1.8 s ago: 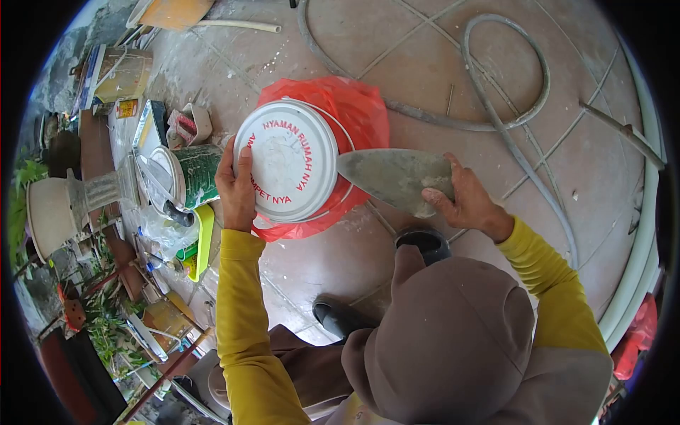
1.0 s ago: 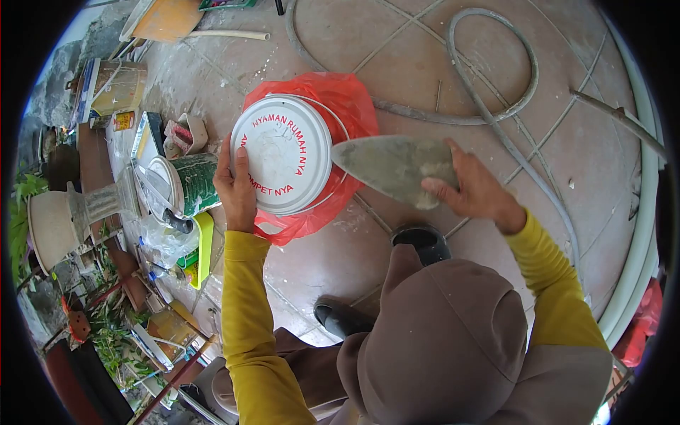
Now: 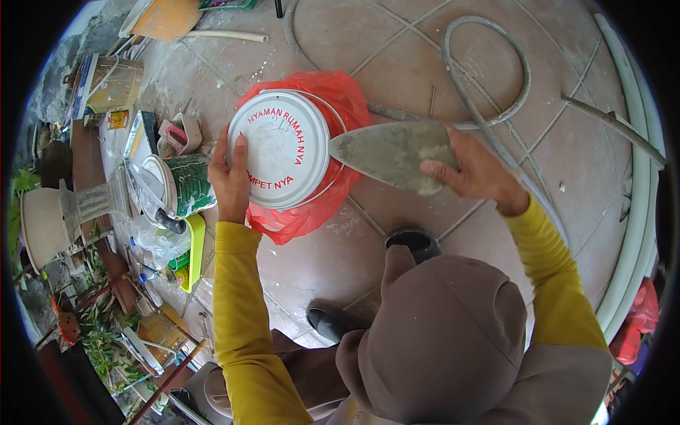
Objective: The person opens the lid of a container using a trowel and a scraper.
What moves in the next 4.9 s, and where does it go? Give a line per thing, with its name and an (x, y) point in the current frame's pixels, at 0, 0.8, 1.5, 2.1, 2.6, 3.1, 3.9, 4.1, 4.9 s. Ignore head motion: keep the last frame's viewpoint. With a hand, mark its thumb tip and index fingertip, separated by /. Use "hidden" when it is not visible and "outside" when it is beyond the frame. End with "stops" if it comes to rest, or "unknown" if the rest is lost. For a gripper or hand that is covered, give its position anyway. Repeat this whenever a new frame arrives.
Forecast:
metal trowel with wooden handle: (402, 155) (392, 176) (396, 187) (396, 174) (390, 171) (398, 165) (393, 176) (396, 164) (394, 174)
right hand: (426, 167)/(429, 130) (407, 197)/(423, 167) (410, 208)/(425, 177) (416, 193)/(427, 159) (407, 191)/(412, 172) (414, 186)/(426, 158) (407, 201)/(417, 173) (417, 179)/(425, 147) (410, 195)/(422, 163)

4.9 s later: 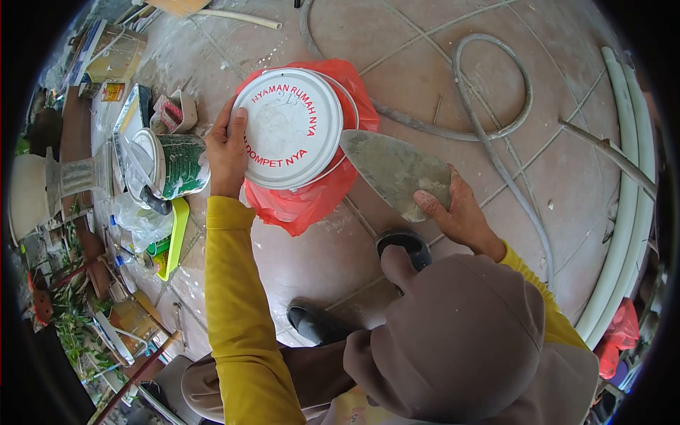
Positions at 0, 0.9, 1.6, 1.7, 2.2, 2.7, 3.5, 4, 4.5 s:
metal trowel with wooden handle: (402, 173) (394, 187) (397, 181) (399, 180) (393, 172) (382, 165) (359, 149) (353, 143) (348, 141)
red paint bucket with white lettered lid: (289, 129) (290, 129) (288, 128) (289, 128) (287, 125) (282, 124) (261, 110) (255, 110) (250, 108)
left hand: (242, 109)/(240, 98) (241, 109)/(241, 97) (243, 110)/(240, 98) (243, 109)/(240, 98) (243, 110)/(237, 100) (239, 107)/(237, 98) (247, 90)/(238, 68) (242, 89)/(235, 70) (231, 91)/(229, 72)
right hand: (418, 194)/(429, 165) (402, 217)/(418, 191) (410, 204)/(427, 172) (412, 204)/(433, 168) (407, 192)/(417, 163) (398, 181)/(418, 149) (376, 168)/(409, 141) (372, 158)/(401, 127) (364, 154)/(393, 127)

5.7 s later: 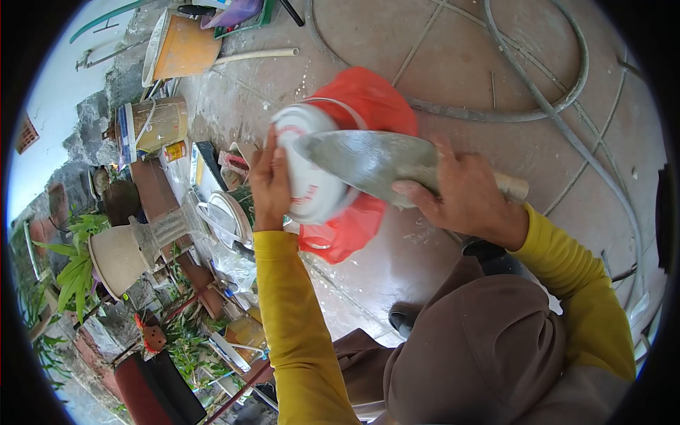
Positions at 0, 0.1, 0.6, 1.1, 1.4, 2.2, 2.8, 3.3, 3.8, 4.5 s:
metal trowel with wooden handle: (382, 165) (361, 177) (457, 189) (448, 204) (462, 192) (450, 189) (456, 211) (456, 217) stops
red paint bucket with white lettered lid: (313, 163) (332, 186) (336, 174) (335, 175) (334, 175) (334, 173) (332, 165) stops
left hand: (278, 151)/(272, 129) (287, 158)/(270, 134) (278, 184)/(290, 166) (277, 182)/(281, 162) (282, 167)/(288, 153) (282, 168)/(282, 155) (280, 183)/(283, 163) (284, 204)/(282, 184) stops
right hand: (395, 191)/(422, 139) (386, 198)/(416, 149) (475, 213)/(495, 174) (464, 225)/(489, 182) (478, 213)/(497, 165) (469, 200)/(483, 170) (470, 232)/(485, 197) (468, 240)/(488, 201) (468, 240)/(488, 200) (466, 240)/(494, 193)

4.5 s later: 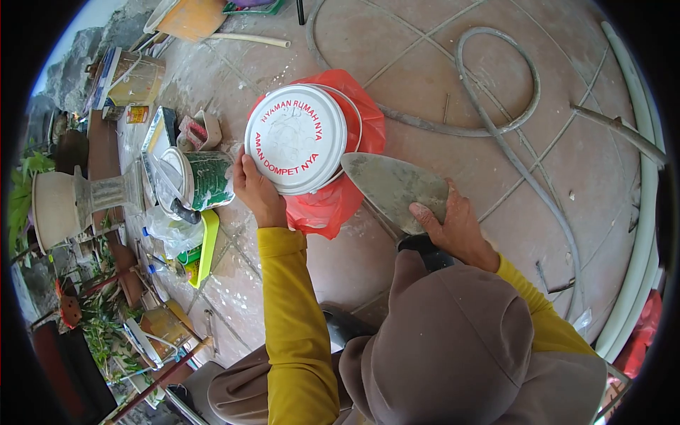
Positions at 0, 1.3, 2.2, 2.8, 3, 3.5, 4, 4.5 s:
metal trowel with wooden handle: (401, 191) (398, 189) (429, 173) (429, 157) (434, 158) (459, 172) (539, 171) (353, 106)
red paint bucket with white lettered lid: (299, 138) (302, 139) (298, 141) (283, 140) (281, 138) (278, 138) (273, 140) (285, 143)
left hand: (243, 156)/(244, 142) (257, 117)/(258, 105) (249, 142)/(242, 137) (236, 121)/(235, 114) (223, 152)/(222, 138) (327, 160)/(307, 124) (297, 168)/(278, 138) (244, 145)/(229, 137)
right hand: (411, 208)/(436, 177) (415, 192)/(419, 184) (438, 204)/(459, 169) (450, 202)/(465, 159) (452, 200)/(464, 157) (457, 214)/(482, 183) (544, 190)/(548, 151) (348, 193)/(361, 182)

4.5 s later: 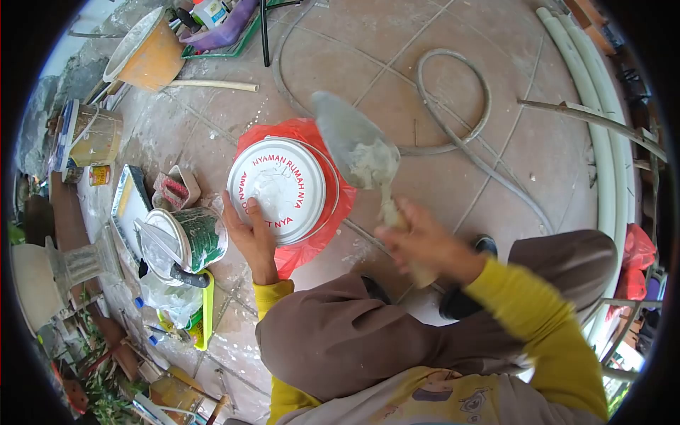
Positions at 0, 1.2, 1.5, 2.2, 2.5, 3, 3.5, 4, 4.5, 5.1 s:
metal trowel with wooden handle: (363, 151) (360, 161) (356, 160) (356, 160) (355, 158) (346, 137) (346, 138) (350, 137) (346, 131) (409, 76)
red paint bucket with white lettered lid: (280, 190) (266, 199) (266, 198) (269, 197) (268, 198) (273, 196) (271, 196) (270, 195) (276, 191) (267, 191)
left hand: (250, 199)/(227, 192) (236, 186)/(232, 173) (236, 186)/(233, 175) (245, 173)/(240, 165) (243, 175)/(238, 166) (246, 172)/(241, 163) (242, 175)/(237, 167) (243, 175)/(237, 167) (236, 182)/(222, 176) (300, 228)/(259, 205)
right hand: (376, 228)/(379, 216) (337, 236)/(340, 232) (332, 236)/(339, 231) (332, 238)/(331, 229) (337, 241)/(341, 235) (338, 216)/(341, 210) (348, 219)/(352, 213) (344, 213)/(349, 207) (347, 214)/(353, 208) (391, 163)/(397, 152)

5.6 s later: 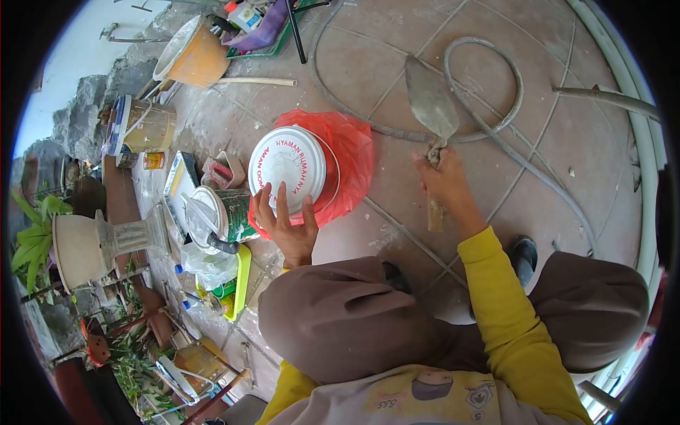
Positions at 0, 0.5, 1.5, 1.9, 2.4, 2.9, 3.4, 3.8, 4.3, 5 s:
metal trowel with wooden handle: (432, 104) (420, 114) (388, 182) (387, 184) (379, 183) (376, 186) (376, 188) (373, 182) (374, 186) (373, 197)
red paint bucket with white lettered lid: (291, 170) (303, 165) (306, 165) (306, 166) (304, 167) (301, 169) (290, 173) stops
left hand: (307, 199)/(285, 184) (319, 193)/(311, 181) (316, 188)/(310, 180) (322, 191)/(312, 179) (317, 190)/(310, 179) (316, 190)/(304, 178) (265, 156)/(250, 151) (269, 155)/(261, 149) stops
right hand: (410, 155)/(423, 156) (435, 138)/(426, 149) (401, 186)/(409, 167) (397, 185)/(411, 167) (389, 185)/(403, 167) (386, 188)/(402, 170) (384, 189)/(403, 171) (382, 182)/(402, 163) (379, 188)/(400, 162) (377, 203)/(399, 192)

